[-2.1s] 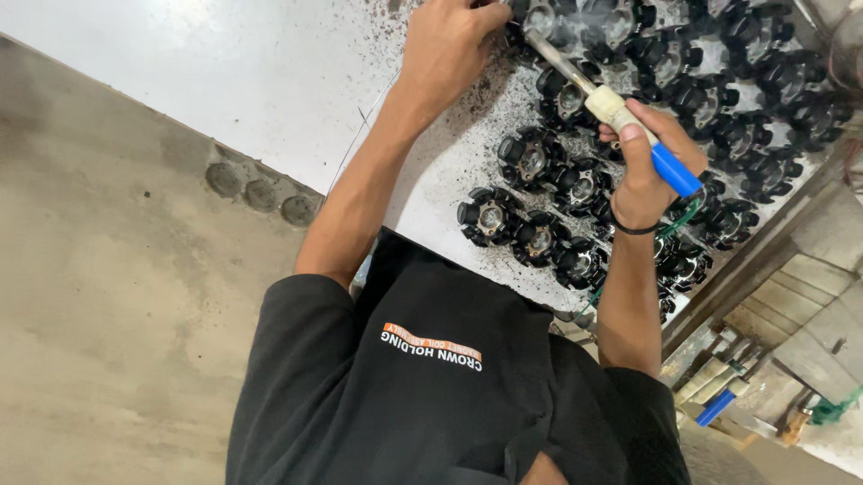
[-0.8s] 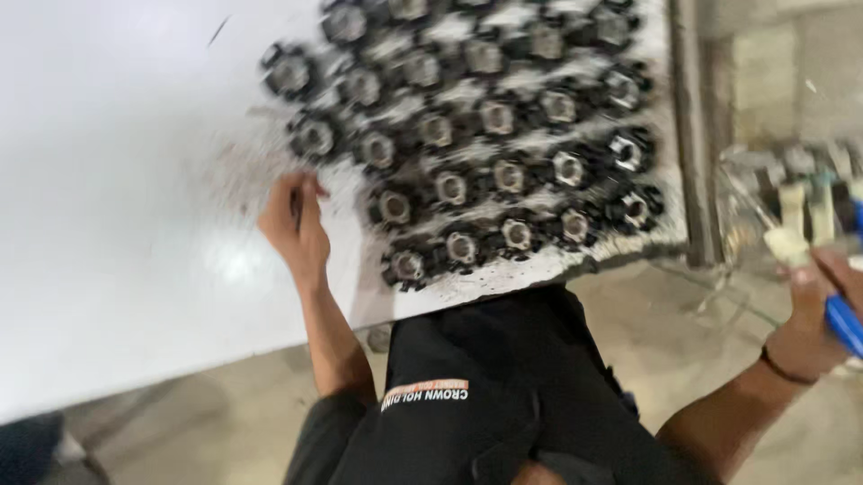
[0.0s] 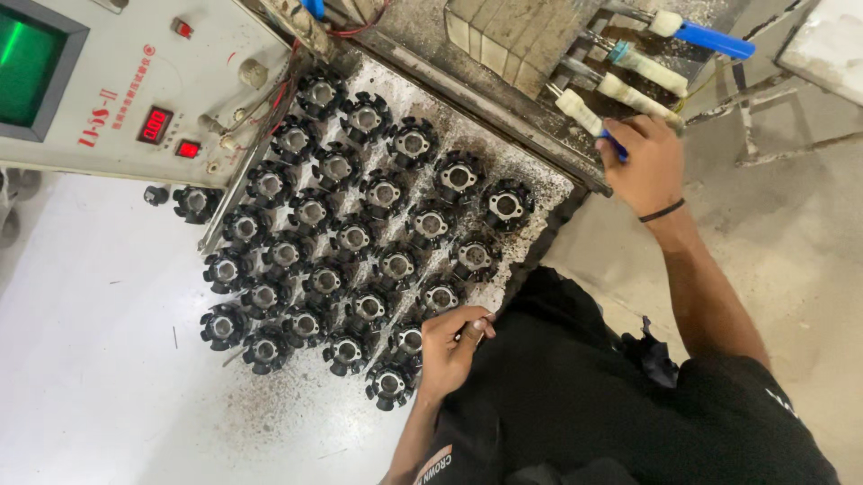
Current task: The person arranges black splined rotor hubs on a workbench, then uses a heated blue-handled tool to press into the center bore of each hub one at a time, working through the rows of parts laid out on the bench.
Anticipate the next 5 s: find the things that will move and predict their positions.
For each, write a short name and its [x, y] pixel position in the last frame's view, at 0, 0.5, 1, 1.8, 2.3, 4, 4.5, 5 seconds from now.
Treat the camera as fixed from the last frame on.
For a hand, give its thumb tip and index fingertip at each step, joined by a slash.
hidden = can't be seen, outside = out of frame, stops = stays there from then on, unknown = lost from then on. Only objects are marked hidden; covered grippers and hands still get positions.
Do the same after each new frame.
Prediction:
cream-handled soldering iron with green cord: [618, 89] [609, 200] [355, 287] [302, 307] [304, 307] [249, 289] stops
thin solder wire: [471, 326] [486, 310] [388, 330] [271, 355] [276, 349] hidden hidden hidden
left hand: [483, 317]/[490, 315] [500, 302]/[507, 298] [401, 296]/[406, 284] [274, 359]/[269, 350] [279, 352]/[275, 344] [218, 332]/[215, 326] [234, 321]/[232, 316] [243, 311]/[239, 309]
right hand: [609, 134]/[613, 120] [630, 215]/[632, 205] [450, 337]/[432, 320] [316, 291]/[305, 290] [316, 292]/[307, 291] [256, 272]/[250, 273] [263, 272]/[254, 273] [264, 270]/[255, 270]

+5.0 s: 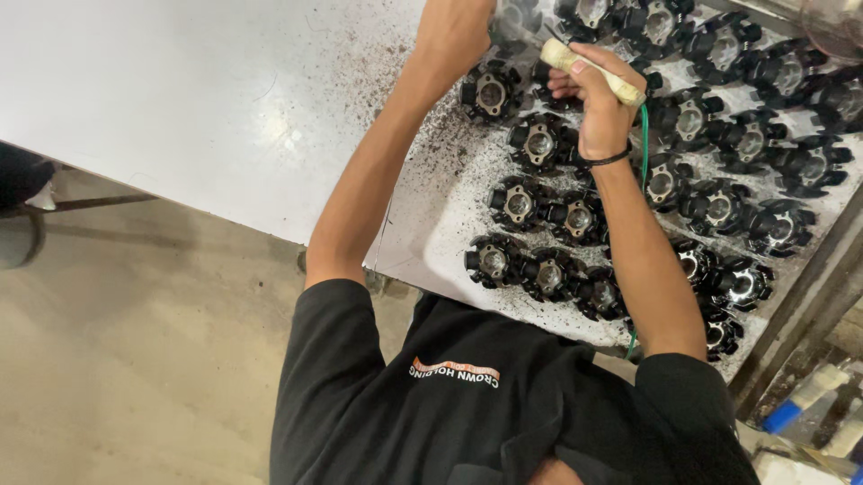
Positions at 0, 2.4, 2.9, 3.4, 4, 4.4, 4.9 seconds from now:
cream-handled soldering iron with green cord: [564, 58] [634, 52] [643, 46] [647, 45] [614, 118] [609, 123] [620, 117]
right hand: [584, 65]/[574, 46] [655, 58]/[645, 41] [661, 53]/[650, 36] [677, 51]/[669, 31] [633, 127]/[625, 108] stops

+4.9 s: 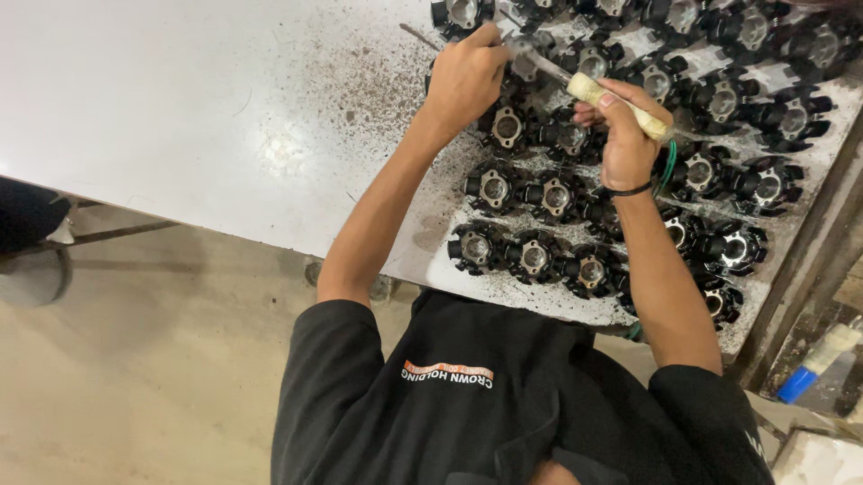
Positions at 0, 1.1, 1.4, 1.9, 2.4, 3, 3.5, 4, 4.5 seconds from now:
cream-handled soldering iron with green cord: [589, 92] [566, 167] [564, 165] [566, 166] [570, 165] [552, 238] stops
thin solder wire: [502, 50] [478, 126] [484, 123] [485, 124] [491, 115] [468, 194] stops
left hand: [501, 60]/[506, 58] [481, 135]/[489, 127] [481, 141]/[491, 129] [484, 140]/[492, 129] [491, 131]/[492, 123] [465, 206]/[476, 193] [469, 214]/[479, 200] stops
right hand: [604, 101]/[595, 82] [583, 177]/[576, 157] [581, 175]/[573, 156] [586, 178]/[579, 156] [596, 174]/[588, 153] [568, 253]/[562, 231] stops

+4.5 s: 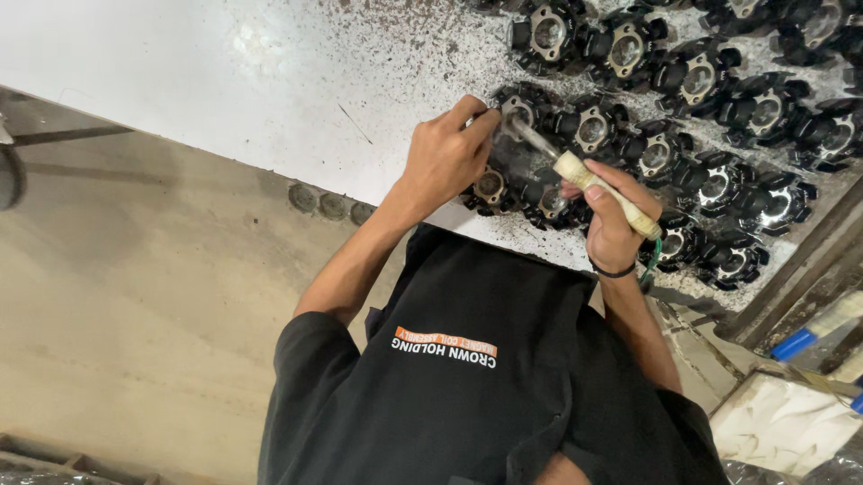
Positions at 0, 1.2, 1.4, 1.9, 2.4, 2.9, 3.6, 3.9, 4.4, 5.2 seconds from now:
cream-handled soldering iron with green cord: [577, 171] [550, 242] [551, 243] [544, 247] [552, 241] [560, 247] [584, 276] [584, 273] [587, 275] [637, 242]
thin solder wire: [485, 115] [461, 191] [460, 192] [462, 191] [461, 191] [462, 185] [520, 202] [524, 203] [523, 202] [548, 190]
left hand: [485, 134]/[497, 118] [461, 214]/[473, 196] [462, 212]/[473, 194] [461, 210]/[471, 192] [463, 211]/[470, 192] [468, 200]/[474, 186] [508, 218]/[527, 202] [511, 224]/[532, 203] [508, 222]/[530, 205] [522, 198]/[546, 181]
right hand: [593, 190]/[589, 165] [571, 259]/[563, 234] [571, 261]/[564, 236] [562, 262]/[557, 237] [569, 261]/[563, 234] [594, 262]/[586, 236] [604, 299]/[600, 273] [605, 297]/[600, 270] [603, 301]/[600, 271] [656, 271]/[654, 240]

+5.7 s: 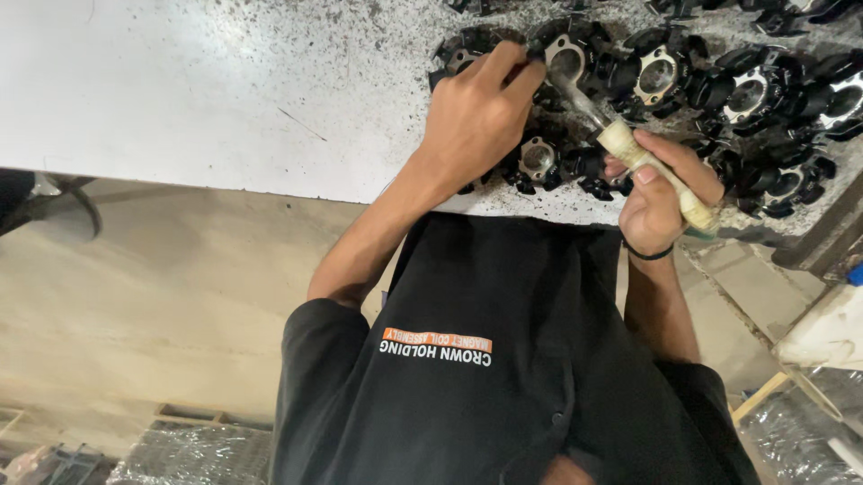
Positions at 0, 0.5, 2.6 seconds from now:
cream-handled soldering iron with green cord: [623, 144] [629, 140] [668, 24]
left hand: [522, 90]/[536, 67] [523, 90]/[541, 66] outside
right hand: [650, 172]/[647, 135] [659, 170]/[653, 133] [704, 44]/[695, 10]

